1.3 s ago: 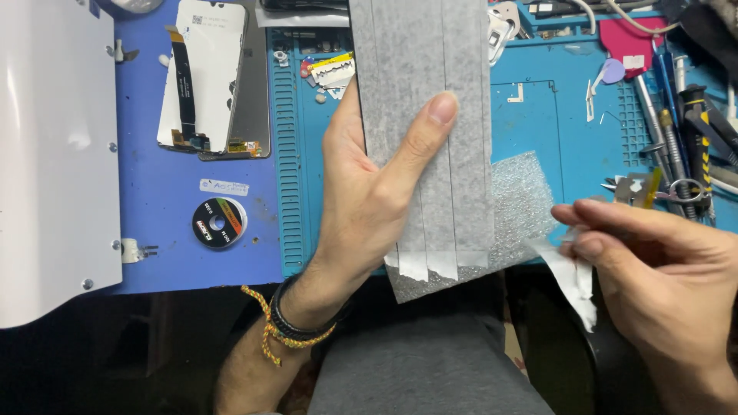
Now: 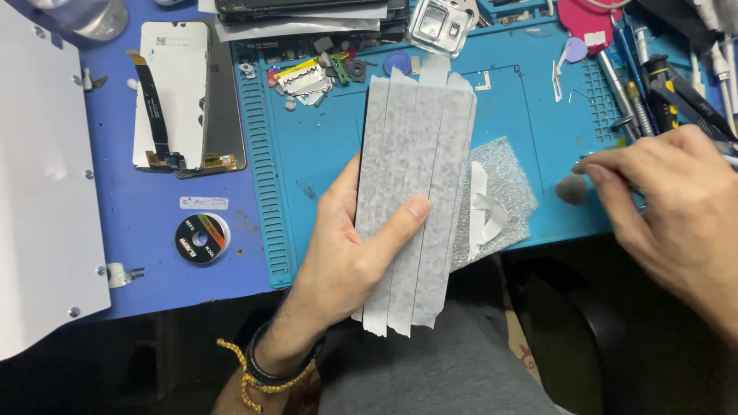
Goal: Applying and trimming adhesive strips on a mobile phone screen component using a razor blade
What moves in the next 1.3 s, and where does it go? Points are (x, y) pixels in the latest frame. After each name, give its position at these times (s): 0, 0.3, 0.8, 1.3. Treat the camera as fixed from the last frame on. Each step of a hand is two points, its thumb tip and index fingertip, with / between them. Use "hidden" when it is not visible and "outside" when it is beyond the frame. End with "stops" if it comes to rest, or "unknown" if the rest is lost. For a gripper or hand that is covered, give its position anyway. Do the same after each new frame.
white tape offcut: (481, 210) (481, 210) (474, 195) (529, 189)
left hand: (422, 203)/(419, 153) (416, 194)/(415, 146) (419, 202)/(419, 169) (427, 203)/(425, 164)
right hand: (590, 165)/(585, 170) (520, 244)/(528, 147) (477, 236)/(479, 226) (609, 162)/(553, 147)

